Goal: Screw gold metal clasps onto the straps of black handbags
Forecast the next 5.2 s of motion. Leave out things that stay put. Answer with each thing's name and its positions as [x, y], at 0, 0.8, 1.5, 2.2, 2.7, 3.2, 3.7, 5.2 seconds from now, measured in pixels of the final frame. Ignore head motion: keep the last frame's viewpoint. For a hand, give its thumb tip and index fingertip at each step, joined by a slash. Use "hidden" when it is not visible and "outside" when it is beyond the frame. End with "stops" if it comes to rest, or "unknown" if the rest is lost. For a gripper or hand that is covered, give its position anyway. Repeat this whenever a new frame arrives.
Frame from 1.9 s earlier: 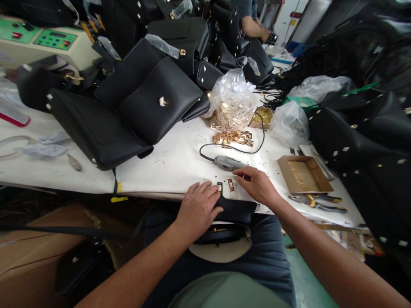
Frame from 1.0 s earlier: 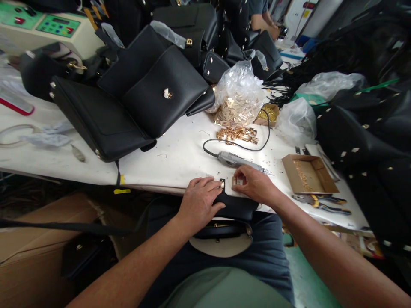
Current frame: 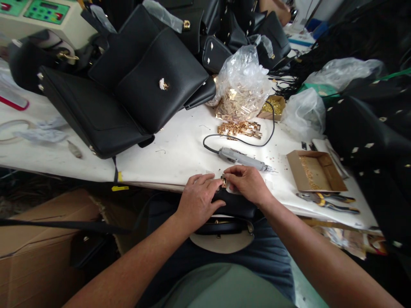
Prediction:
right hand: [225, 175]/[224, 176] [228, 179]/[222, 179] [227, 186]/[221, 177] [230, 188]/[224, 186] [229, 187]/[222, 183] [228, 186]/[222, 182] [229, 187]/[222, 182] [228, 187]/[224, 180]

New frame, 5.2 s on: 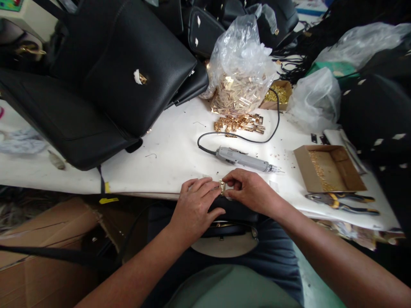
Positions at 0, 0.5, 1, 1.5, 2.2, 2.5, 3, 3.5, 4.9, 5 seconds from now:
black handbag with beige-lined flap: [231, 218] [233, 219] [233, 221] [229, 227] stops
gray corded electric screwdriver: [244, 159] [244, 159] [244, 159] [253, 137] [229, 133] [253, 141] [254, 159] stops
right hand: [228, 192]/[223, 185] [229, 191]/[224, 185] [239, 170]/[238, 160] [257, 138]/[246, 141] [207, 133]/[215, 151] [230, 132]/[236, 149] [237, 147]/[241, 159] [234, 149]/[240, 162] [234, 152]/[238, 166] [234, 153]/[238, 166]

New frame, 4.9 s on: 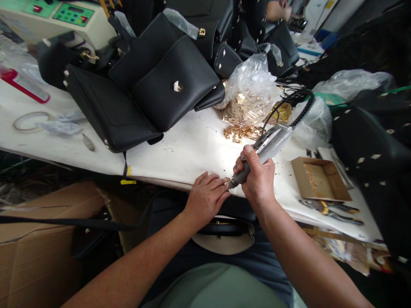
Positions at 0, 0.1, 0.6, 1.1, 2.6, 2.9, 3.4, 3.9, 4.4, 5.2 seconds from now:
gray corded electric screwdriver: [261, 153] [261, 153] [264, 153] [264, 147] [253, 151] [254, 148] [320, 143] [349, 153] [338, 153] [330, 150]
right hand: [246, 146]/[246, 160] [246, 146]/[247, 160] [248, 147]/[249, 161] [245, 142]/[245, 152] [228, 155]/[233, 167] [229, 153]/[232, 163] [297, 139]/[286, 154] [332, 143]/[321, 155] [320, 143]/[315, 155] [314, 141]/[306, 154]

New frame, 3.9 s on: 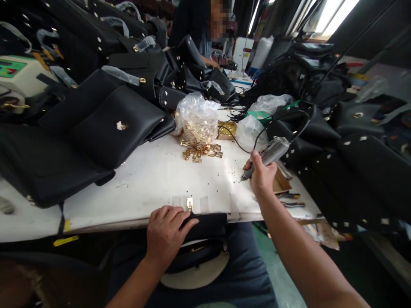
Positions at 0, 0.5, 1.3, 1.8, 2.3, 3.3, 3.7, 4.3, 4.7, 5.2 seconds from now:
gray corded electric screwdriver: [266, 157] [261, 158] [257, 156] [258, 161] [214, 179] [211, 181] [210, 181] [211, 181] [213, 179] [209, 178]
right hand: [253, 153]/[253, 162] [248, 154]/[250, 162] [245, 153]/[246, 163] [246, 155]/[246, 165] [204, 172]/[208, 182] [199, 175]/[202, 186] [198, 176]/[202, 187] [198, 177]/[200, 189] [200, 177]/[202, 187] [193, 178]/[197, 189]

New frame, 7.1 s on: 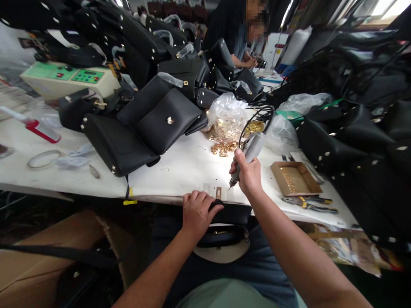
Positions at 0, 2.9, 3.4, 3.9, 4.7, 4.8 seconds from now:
black handbag with beige-lined flap: [225, 224] hidden hidden outside stops
gray corded electric screwdriver: [248, 156] hidden hidden [237, 179] stops

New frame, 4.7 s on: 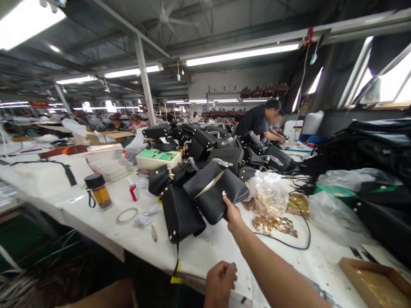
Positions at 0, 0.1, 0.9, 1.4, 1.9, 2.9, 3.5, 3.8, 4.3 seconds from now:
black handbag with gold turn lock: [215, 190] [215, 190] outside outside outside outside outside outside outside
gold metal clasp frame: hidden hidden hidden hidden hidden hidden [291, 228] [290, 224] [281, 275]
left hand: [233, 262]/[235, 279] [225, 255]/[228, 270] [253, 294]/[252, 298] outside outside [287, 307]/outside [276, 288]/[274, 298] [272, 285]/[274, 296] [275, 292]/[275, 291]
right hand: [223, 196]/[223, 201] [227, 195]/[226, 201] outside outside outside [310, 252]/[306, 253] [294, 232]/[292, 232] [293, 227]/[291, 230] [285, 283]/[279, 277]

